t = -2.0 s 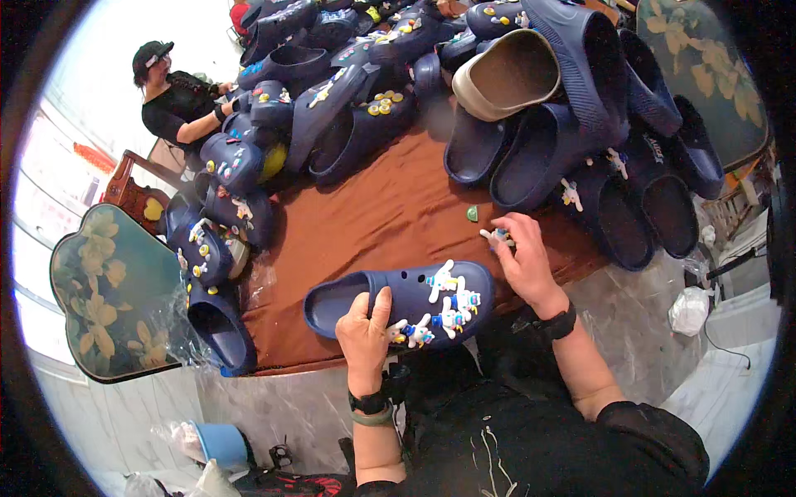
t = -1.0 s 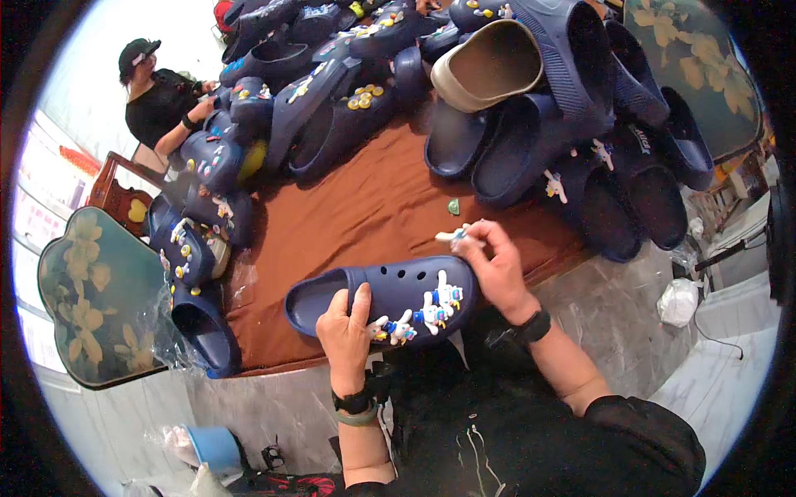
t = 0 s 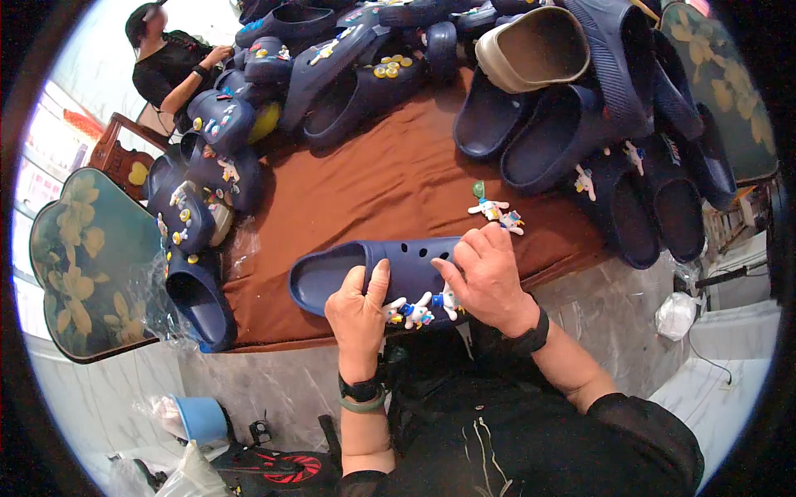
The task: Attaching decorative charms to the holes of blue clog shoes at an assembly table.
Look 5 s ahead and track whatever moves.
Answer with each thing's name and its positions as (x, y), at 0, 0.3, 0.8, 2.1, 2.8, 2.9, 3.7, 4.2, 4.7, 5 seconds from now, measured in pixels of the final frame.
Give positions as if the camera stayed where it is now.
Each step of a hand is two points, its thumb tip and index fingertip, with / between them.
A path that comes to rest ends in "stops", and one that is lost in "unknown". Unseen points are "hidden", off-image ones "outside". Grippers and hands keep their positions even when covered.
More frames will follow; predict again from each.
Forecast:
navy blue clog: (386, 278) (384, 279) (393, 266) (371, 265) (368, 261) (370, 259) (376, 263) (372, 260) (365, 267) (366, 265)
white and blue cartoon charm: (446, 301) (444, 304) hidden (505, 235) (505, 217) (505, 217) hidden hidden hidden hidden
white cartoon charm with blue hat: (418, 312) (417, 312) (413, 305) (392, 288) (393, 289) (390, 288) (472, 236) (489, 225) stops
white long-eared cartoon charm: (394, 311) (392, 310) (390, 299) (366, 293) (371, 290) (372, 290) (365, 292) (354, 303) (370, 307) (397, 327)
left hand: (381, 262)/(374, 287) (377, 261)/(372, 287) (372, 251)/(364, 283) (342, 249)/(343, 277) (366, 251)/(357, 259) (364, 252)/(352, 260) (354, 248)/(358, 261) (334, 248)/(346, 279) (346, 252)/(352, 281) (349, 253)/(352, 283)
right hand: (437, 268)/(459, 266) (437, 275)/(465, 282) (409, 287)/(431, 284) (479, 246)/(496, 231) (394, 305)/(397, 273) (389, 305)/(394, 278) (456, 252)/(466, 236) (362, 314)/(357, 287) (374, 308)/(374, 299) (410, 320)/(411, 311)

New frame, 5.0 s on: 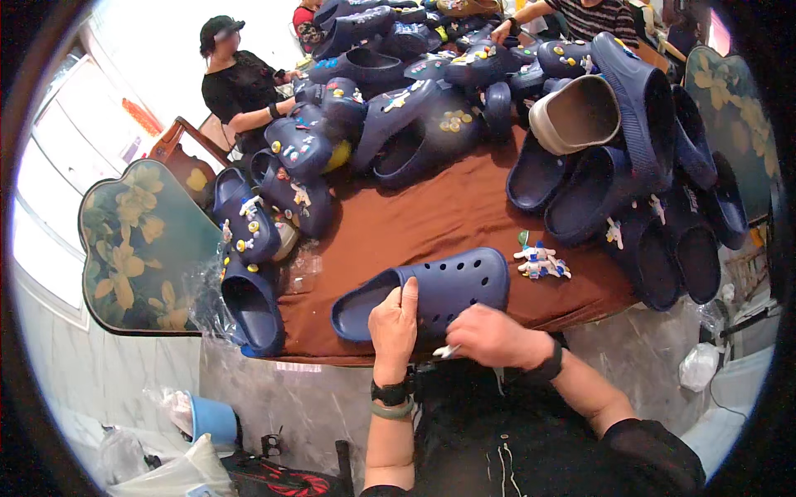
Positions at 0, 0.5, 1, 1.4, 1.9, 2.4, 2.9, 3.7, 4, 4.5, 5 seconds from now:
navy blue clog: (423, 294) (425, 311) (420, 316) (416, 314) (418, 298) (425, 298) (424, 293) (421, 287) (419, 288) (422, 288) (426, 287)
white cartoon charm with blue hat: (532, 268) (532, 268) (532, 268) (532, 268) (532, 268) (529, 272) (536, 273) (433, 311) (431, 306) stops
white long-eared cartoon charm: (444, 352) (533, 284) (433, 303) (428, 303) (425, 268) (428, 267) (425, 260) stops
left hand: (410, 282)/(407, 310) (428, 331)/(411, 352) (437, 331)/(416, 353) (439, 325)/(418, 349) (420, 288)/(411, 313) (415, 288)/(401, 317) (413, 284)/(403, 310) (418, 287)/(420, 306) (439, 314)/(431, 304) (433, 309)/(424, 305) (435, 312)/(432, 302)
right hand: (456, 347)/(458, 338) (541, 284)/(538, 274) (442, 290)/(439, 284) (446, 311)/(432, 292) (442, 282)/(432, 261) (533, 282)/(530, 257) (535, 284)/(545, 258) (444, 314)/(443, 305) (442, 306)/(445, 299) (442, 323)/(448, 304) (444, 319)/(442, 304)

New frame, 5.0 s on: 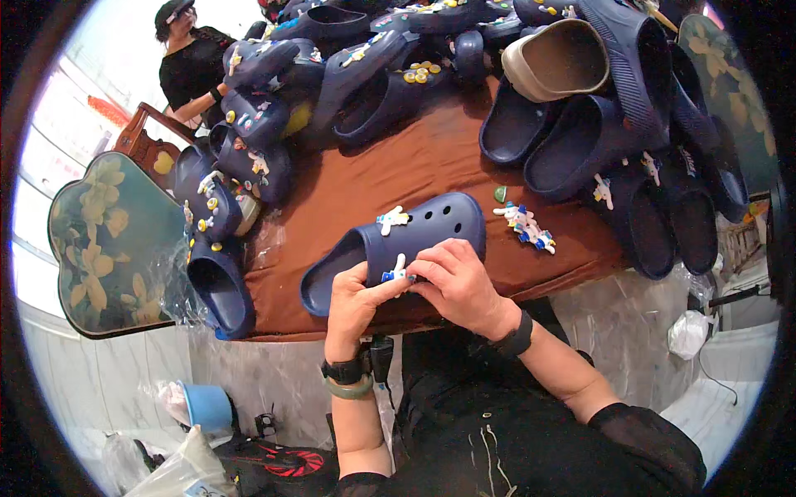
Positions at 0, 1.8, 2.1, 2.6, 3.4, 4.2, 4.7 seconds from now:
white and blue cartoon charm: hidden hidden hidden hidden hidden (532, 223) (510, 223)
right hand: (415, 287)/(411, 271) (419, 293)/(413, 275) (398, 292)/(391, 267) (424, 290)/(406, 266) (417, 298)/(400, 267) (542, 239)/(540, 218) (512, 236)/(506, 211)

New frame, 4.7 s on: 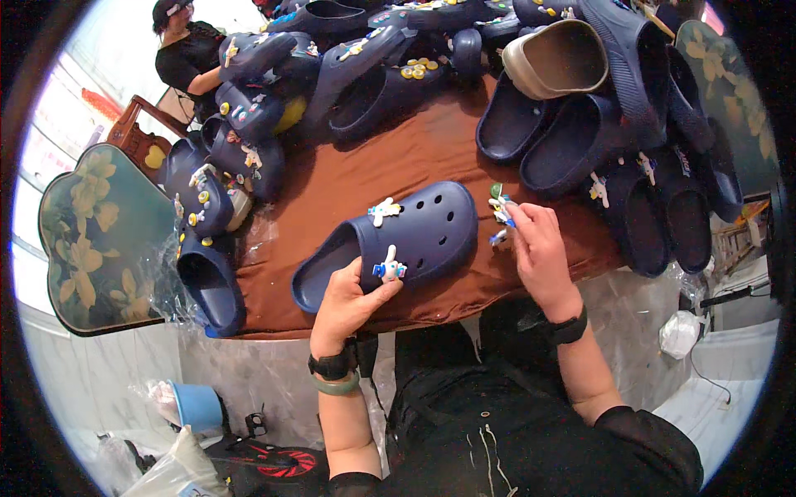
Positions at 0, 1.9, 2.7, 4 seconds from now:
white and blue cartoon charm: hidden hidden (484, 238) (447, 268)
white and blue cartoon charm: (506, 220) (413, 257) (414, 279) (420, 273)
white cartoon charm with blue hat: (389, 267) (390, 267) (381, 284) (388, 279)
left hand: (400, 282)/(390, 261) (404, 271)/(392, 261) (411, 291)/(349, 240) (419, 281)/(378, 266)
right hand: (508, 233)/(503, 208) (423, 256)/(426, 248) (485, 252)/(487, 228) (454, 272)/(453, 256)

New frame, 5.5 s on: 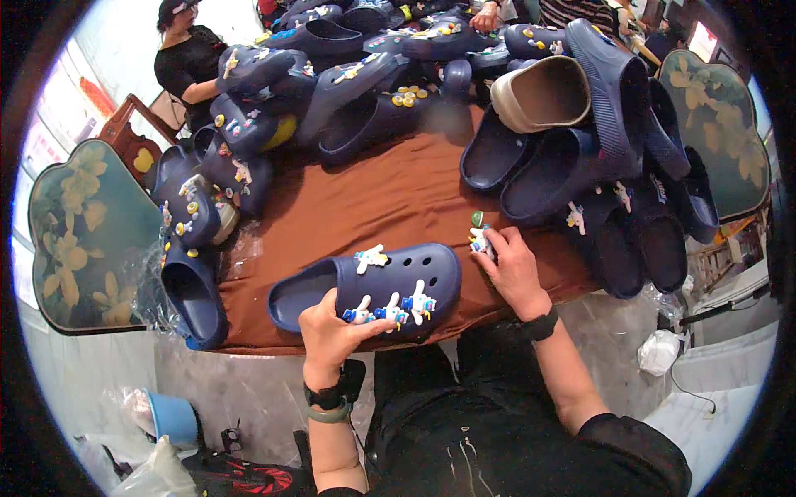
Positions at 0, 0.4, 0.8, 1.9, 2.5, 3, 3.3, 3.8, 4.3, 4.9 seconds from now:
white and blue cartoon charm: (481, 244) (490, 237) (409, 261) (399, 267) (401, 267) (405, 262) stops
white long-eared cartoon charm: (479, 232) (479, 232) (479, 232) (479, 232) (479, 232) (479, 232) (479, 232) (479, 232) (478, 232) (444, 256)
right hand: (476, 256)/(485, 233) (494, 247)/(487, 229) (429, 267)/(416, 253) (425, 285)/(420, 276) (425, 284)/(416, 274) (405, 263)/(405, 245) (403, 271)/(402, 250) (415, 264)/(408, 244) (486, 240)/(487, 229) (459, 265)/(454, 250)

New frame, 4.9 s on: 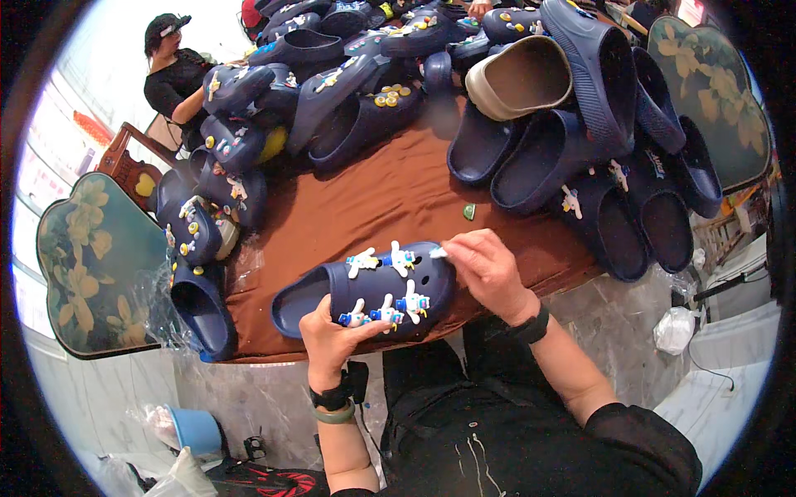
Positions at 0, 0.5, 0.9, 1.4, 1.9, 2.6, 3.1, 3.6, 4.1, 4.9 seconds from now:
navy blue clog: (364, 293) (362, 293) (359, 295) (356, 296) (358, 295) (359, 294) (360, 295) (365, 291) (368, 296) (390, 309)
white long-eared cartoon charm: (439, 252) (424, 271) (421, 285) (423, 287) (427, 275) (420, 284) (428, 275) (427, 273) (434, 261) (438, 244)
white and blue cartoon charm: (413, 302) (415, 303) (417, 306) (417, 303) (421, 302) (424, 302) (425, 302) (418, 300) (430, 289) (445, 268)
white and blue cartoon charm: (387, 313) (389, 313) (391, 315) (391, 312) hidden hidden hidden (393, 308) (404, 303) (434, 292)
white cartoon charm with blue hat: (354, 317) (358, 316) (359, 317) (360, 316) hidden hidden hidden (365, 316) (374, 311) (414, 314)
white long-eared cartoon charm: (362, 261) (364, 262) (367, 263) (366, 261) (367, 260) (367, 259) (368, 260) (366, 257) (374, 255) (380, 268)
left hand: (388, 319)/(351, 300) (388, 318)/(353, 299) (390, 322)/(353, 300) (392, 321)/(339, 288) (429, 311)/(407, 290) (423, 311)/(414, 296) (425, 311)/(415, 296) (382, 315)/(362, 297) (352, 319)/(348, 324) (333, 382)/(333, 355)
right hand: (456, 260)/(449, 245) (432, 287)/(430, 278) (430, 288)/(431, 278) (434, 287)/(432, 275) (428, 283)/(433, 258) (443, 283)/(434, 281) (434, 278)/(433, 249) (434, 278)/(437, 245) (461, 266)/(459, 240) (467, 265)/(467, 245)

